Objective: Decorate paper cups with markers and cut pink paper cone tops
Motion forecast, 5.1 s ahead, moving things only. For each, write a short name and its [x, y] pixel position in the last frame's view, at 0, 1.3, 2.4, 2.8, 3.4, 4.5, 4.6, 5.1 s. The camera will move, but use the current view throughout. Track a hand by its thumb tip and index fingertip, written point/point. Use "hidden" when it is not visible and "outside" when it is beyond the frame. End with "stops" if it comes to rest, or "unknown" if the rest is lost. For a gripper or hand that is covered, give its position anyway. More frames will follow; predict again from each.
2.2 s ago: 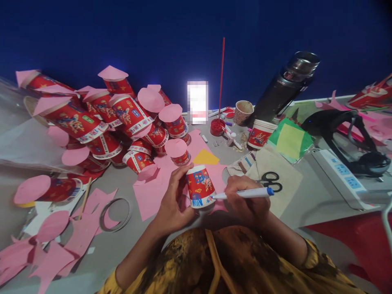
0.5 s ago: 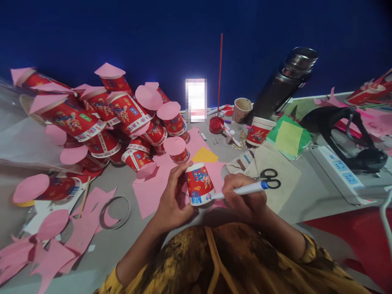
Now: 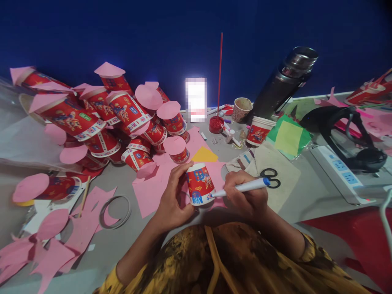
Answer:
red printed paper cup: [200, 184] [200, 184] [200, 184] [199, 183] [197, 181] [189, 176] stops
white marker with blue end: [240, 188] [240, 189] [239, 190] [232, 182] [222, 172] [235, 194] [234, 197] [228, 197]
left hand: [196, 201]/[193, 166] [198, 201]/[193, 167] [195, 201]/[192, 167] [200, 203]/[187, 165] [198, 211]/[185, 162] [187, 192]/[182, 157] [186, 192]/[182, 159] [188, 193]/[186, 161]

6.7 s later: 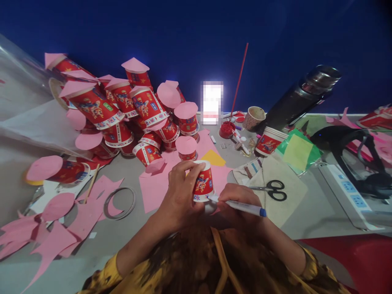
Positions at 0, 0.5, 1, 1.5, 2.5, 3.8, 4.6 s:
white marker with blue end: [238, 205] [237, 206] [235, 207] [236, 206] [238, 204] [238, 205] [255, 200]
right hand: [219, 202]/[218, 207] [219, 202]/[219, 208] [217, 203]/[219, 210] [219, 202]/[220, 209] [220, 201]/[221, 208] [219, 202]/[220, 208] [236, 196]/[237, 205]

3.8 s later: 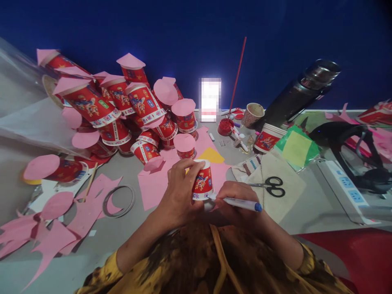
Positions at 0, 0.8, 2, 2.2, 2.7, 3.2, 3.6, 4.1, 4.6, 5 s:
white marker with blue end: [236, 202] [253, 197] [252, 198] [250, 198] [251, 197] [251, 198] [252, 197] [249, 198] stops
right hand: [217, 199]/[218, 205] [234, 193]/[235, 201] stops

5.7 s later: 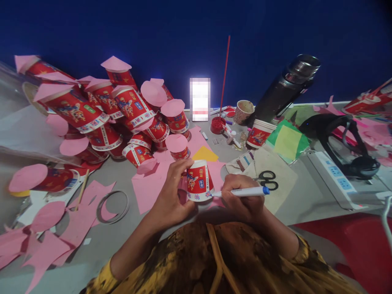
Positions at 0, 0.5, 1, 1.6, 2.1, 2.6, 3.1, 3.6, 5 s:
red printed paper cup: [199, 180] [199, 181] [199, 181] [200, 181] [205, 178] [215, 181] [218, 173] [205, 166] [208, 169]
white marker with blue end: [240, 193] [241, 193] [239, 194] [237, 192] [257, 179] [236, 171] [236, 165] [258, 184] [247, 188]
left hand: [192, 195]/[195, 162] [192, 196]/[196, 163] [191, 196]/[196, 164] [191, 197]/[196, 164] [198, 195]/[193, 161] [212, 202]/[206, 160] [209, 191]/[213, 151] [199, 181]/[202, 148] [201, 184]/[208, 151]
right hand: [223, 190]/[226, 200] [224, 190]/[226, 200] [221, 191]/[223, 201] [221, 191]/[223, 201] [235, 174]/[229, 166] [221, 213]/[224, 156] [224, 200]/[223, 152] [238, 186]/[231, 181] [229, 189]/[230, 190]

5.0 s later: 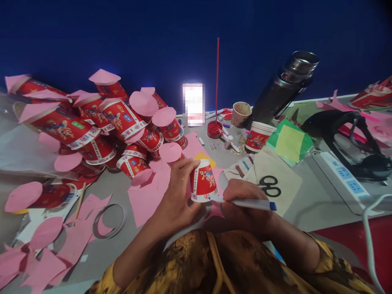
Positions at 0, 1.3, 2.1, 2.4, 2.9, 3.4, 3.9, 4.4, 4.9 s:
left hand: [197, 196]/[202, 162] [199, 198]/[206, 166] [204, 197]/[207, 167] [204, 198]/[207, 167] [207, 202]/[207, 169] [208, 202]/[208, 169] [209, 202]/[207, 169] [209, 203]/[207, 169] [205, 202]/[207, 170]

